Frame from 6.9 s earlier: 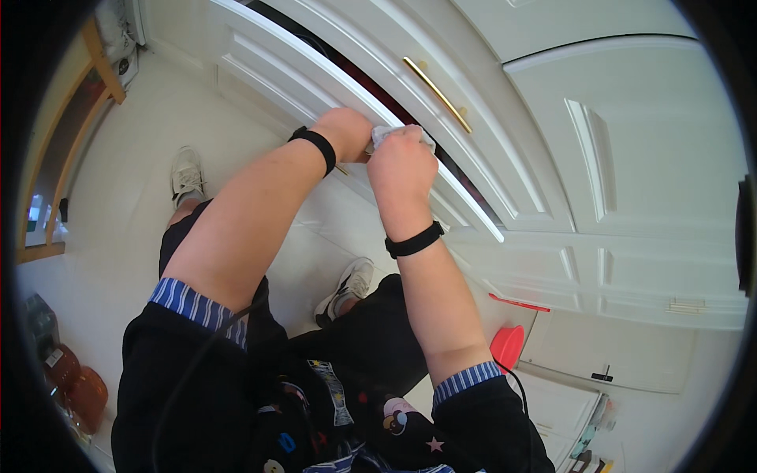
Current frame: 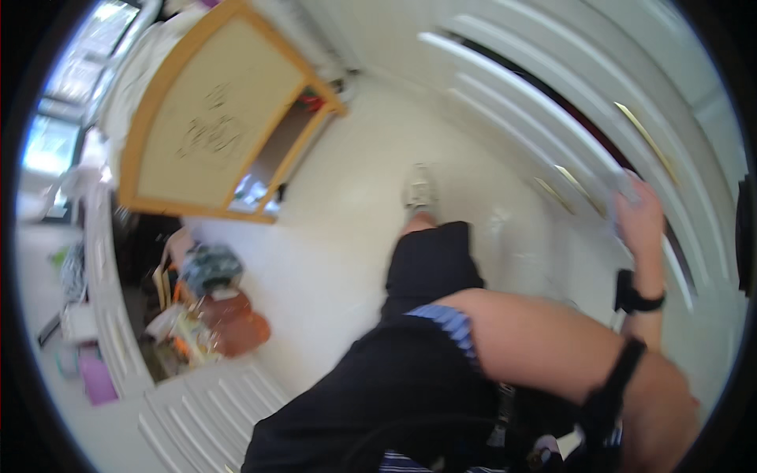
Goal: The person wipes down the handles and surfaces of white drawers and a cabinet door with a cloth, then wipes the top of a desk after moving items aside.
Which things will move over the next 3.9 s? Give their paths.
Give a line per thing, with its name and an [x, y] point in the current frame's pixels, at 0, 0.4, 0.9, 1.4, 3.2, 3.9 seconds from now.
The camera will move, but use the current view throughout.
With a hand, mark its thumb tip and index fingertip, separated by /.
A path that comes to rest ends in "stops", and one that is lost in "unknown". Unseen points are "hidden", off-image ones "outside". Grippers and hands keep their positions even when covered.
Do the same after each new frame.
light grey cloth: [622, 189] [638, 193] [681, 204] [597, 176] [611, 179] [611, 181]
right hand: [613, 188]/[620, 167] [680, 265]/[703, 248] [696, 274]/[692, 250] [600, 180]/[606, 166] [610, 176]/[615, 165] [613, 178]/[618, 163]

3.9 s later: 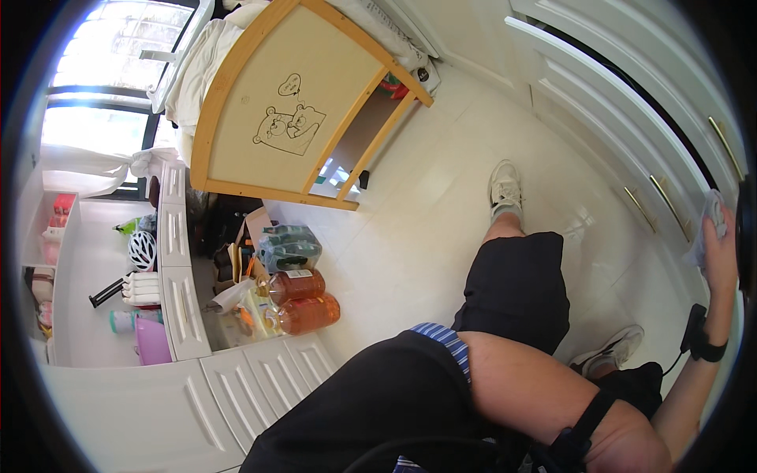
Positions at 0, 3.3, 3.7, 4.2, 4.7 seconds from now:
right hand: [713, 216]/[719, 199] [705, 216]/[709, 196] [693, 211]/[703, 188] [712, 211]/[717, 200] [710, 215]/[719, 200]

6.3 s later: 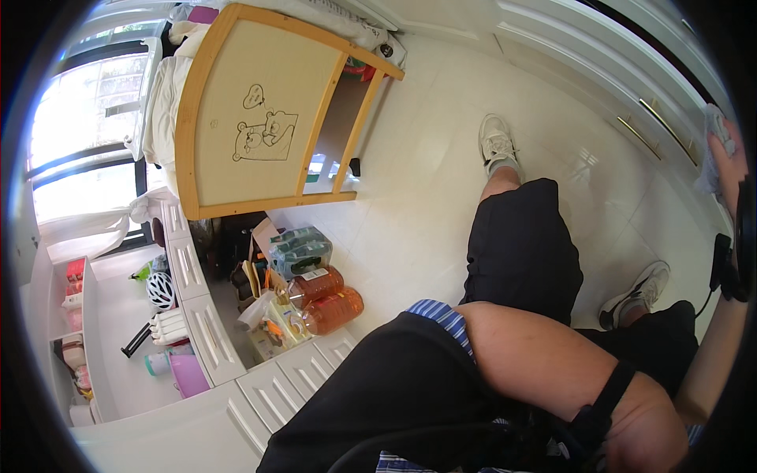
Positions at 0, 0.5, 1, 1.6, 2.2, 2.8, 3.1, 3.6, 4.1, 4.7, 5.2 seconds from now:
light grey cloth: hidden hidden hidden [708, 118] [702, 114] hidden hidden [717, 150] [501, 19] [738, 217] [709, 152]
white drawer with gold handle: [683, 117] [683, 117] [683, 117] [683, 117] [683, 117] [683, 117] [683, 117] [666, 120] [660, 142] [663, 140] [673, 148]

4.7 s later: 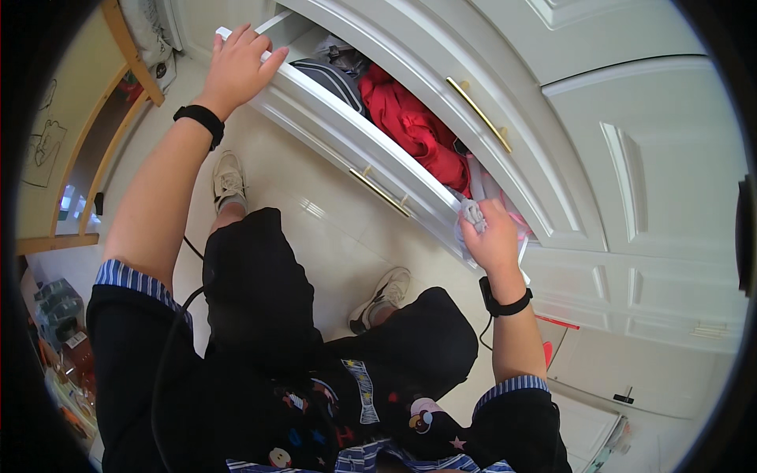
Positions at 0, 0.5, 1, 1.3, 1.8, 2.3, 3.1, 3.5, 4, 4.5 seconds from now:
light grey cloth: [472, 218] [436, 177] [390, 131] [351, 135] [225, 47] [386, 152] [290, 67] [344, 124] [305, 102] [373, 144]
left hand: [280, 49]/[264, 45] [384, 113]/[375, 97] [393, 150]/[409, 86] [339, 141]/[368, 111] [241, 42]/[228, 34] [369, 160]/[401, 138] [302, 69]/[295, 52] [335, 118]/[346, 92] [324, 102]/[310, 78] [360, 155]/[384, 136]
right hand: [460, 214]/[469, 205] [362, 102]/[376, 103] [401, 92]/[375, 104] [396, 131]/[401, 144] [512, 240]/[512, 241] [495, 239]/[498, 251] stops

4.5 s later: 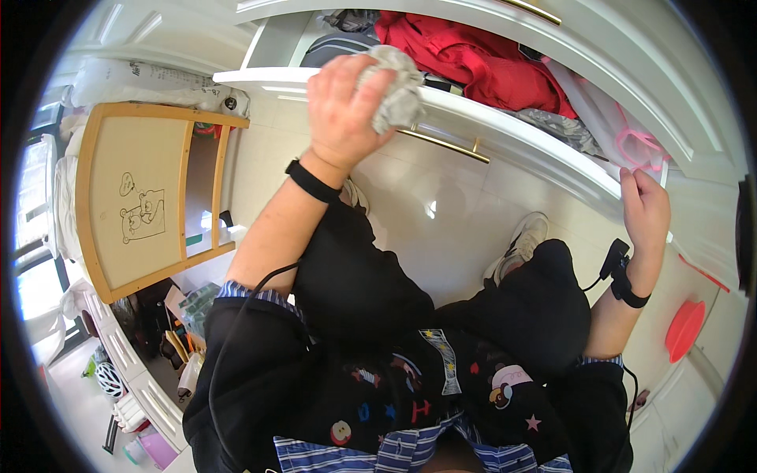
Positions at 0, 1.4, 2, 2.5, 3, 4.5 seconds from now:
light grey cloth: [395, 89] [468, 159] [418, 150] [476, 177] [357, 117] [328, 91]
left hand: [395, 105]/[395, 75] [454, 169]/[468, 160] [406, 163]/[424, 139] [463, 171]/[476, 164] [352, 122]/[347, 99] [338, 85]/[315, 75]

